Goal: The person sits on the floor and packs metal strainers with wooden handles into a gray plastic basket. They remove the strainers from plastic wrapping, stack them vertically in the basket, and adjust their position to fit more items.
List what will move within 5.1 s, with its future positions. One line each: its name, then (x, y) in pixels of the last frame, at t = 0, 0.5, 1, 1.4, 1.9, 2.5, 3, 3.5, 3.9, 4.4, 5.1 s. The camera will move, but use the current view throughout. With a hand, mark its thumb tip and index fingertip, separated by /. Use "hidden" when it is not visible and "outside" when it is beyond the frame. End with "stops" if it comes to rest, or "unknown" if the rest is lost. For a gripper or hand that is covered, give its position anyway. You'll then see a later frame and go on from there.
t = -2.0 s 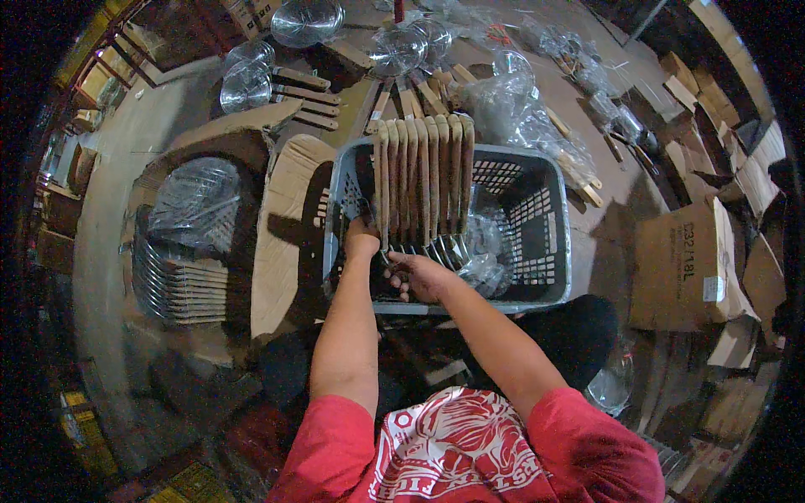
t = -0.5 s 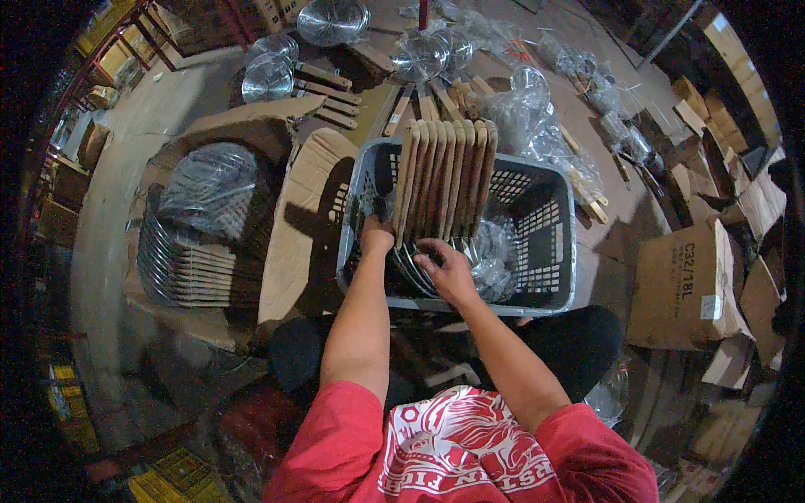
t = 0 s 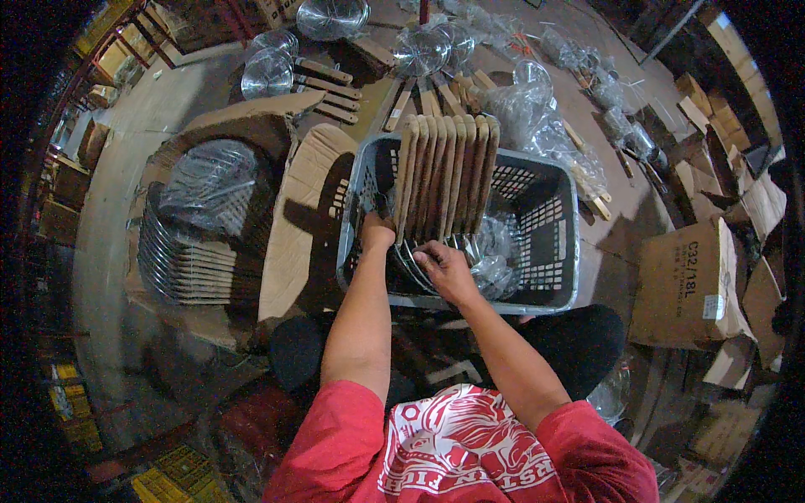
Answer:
stack of wooden-handled metal strainers: (441, 210) (444, 210) (444, 209) (453, 214) (503, 234) (517, 237) (508, 239) (522, 229) (516, 238) (521, 246) (505, 251)
thin white tie string: hidden hidden hidden hidden hidden (384, 229) (328, 189) (330, 241) (288, 237) (271, 179) hidden
left hand: (389, 219)/(380, 218) (391, 220)/(380, 217) (389, 219)/(379, 216) (399, 214)/(391, 210) (430, 178)/(423, 177) (456, 171)/(448, 166) (425, 218)/(424, 208) (429, 149)/(425, 144) (405, 101)/(403, 99) (332, 97)/(343, 99) (242, 103)/(254, 99)
right hand: (418, 256)/(423, 254) (418, 251)/(419, 259) (416, 270)/(419, 257) (430, 141)/(448, 118) (564, 166)/(576, 162) (553, 165)/(565, 161) (543, 164)/(555, 163) (565, 158)/(575, 158) (525, 179)/(537, 176) (504, 184)/(520, 175) (476, 184)/(485, 168)

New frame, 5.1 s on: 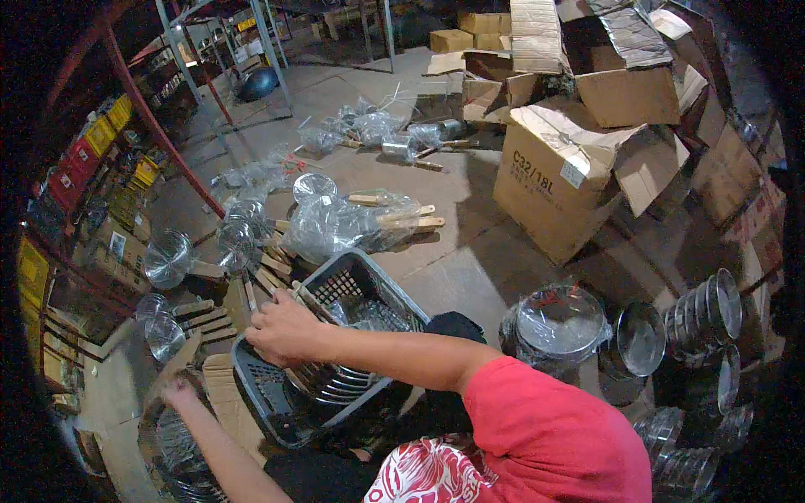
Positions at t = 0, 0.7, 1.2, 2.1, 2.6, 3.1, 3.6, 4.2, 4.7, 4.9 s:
stack of wooden-handled metal strainers: (321, 362) (331, 369) (314, 341) (346, 304) (355, 302) (349, 298) (340, 302) (319, 340) (318, 329) (323, 323)
left hand: (156, 379)/(161, 371) (328, 285)/(330, 252) (257, 339)/(248, 335) (332, 333)/(316, 311) (327, 337)/(312, 315) (334, 337)/(317, 320) (321, 343)/(311, 326) (302, 354)/(300, 347) (295, 348)/(301, 344) (295, 344)/(303, 346)
right hand: (265, 346)/(260, 334) (269, 342)/(263, 322) (283, 271)/(287, 258) (370, 185)/(378, 184) (413, 154)/(382, 162) (444, 143)/(416, 146) (375, 221)/(367, 201) (309, 291)/(305, 274) (303, 258)/(319, 247) (311, 243)/(327, 238)

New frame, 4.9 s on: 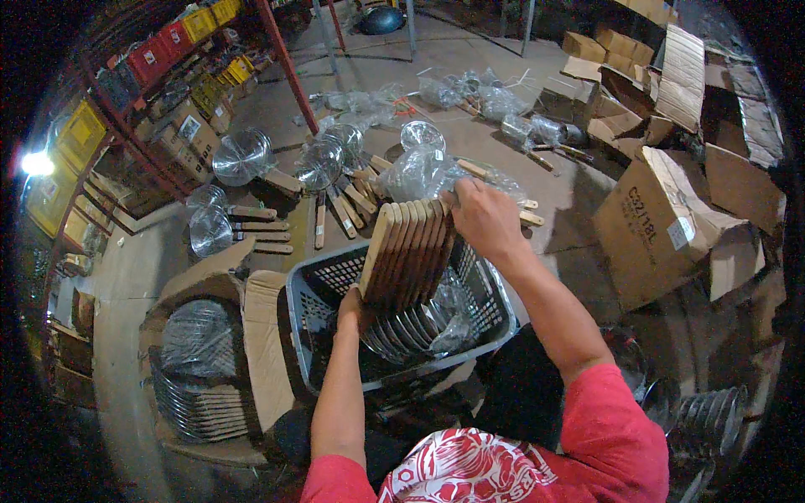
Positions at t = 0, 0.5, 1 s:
stack of wooden-handled metal strainers: (407, 279) (404, 279) (397, 293)
right hand: (447, 196)/(464, 198) (450, 183)/(449, 188) (446, 223)/(437, 216)

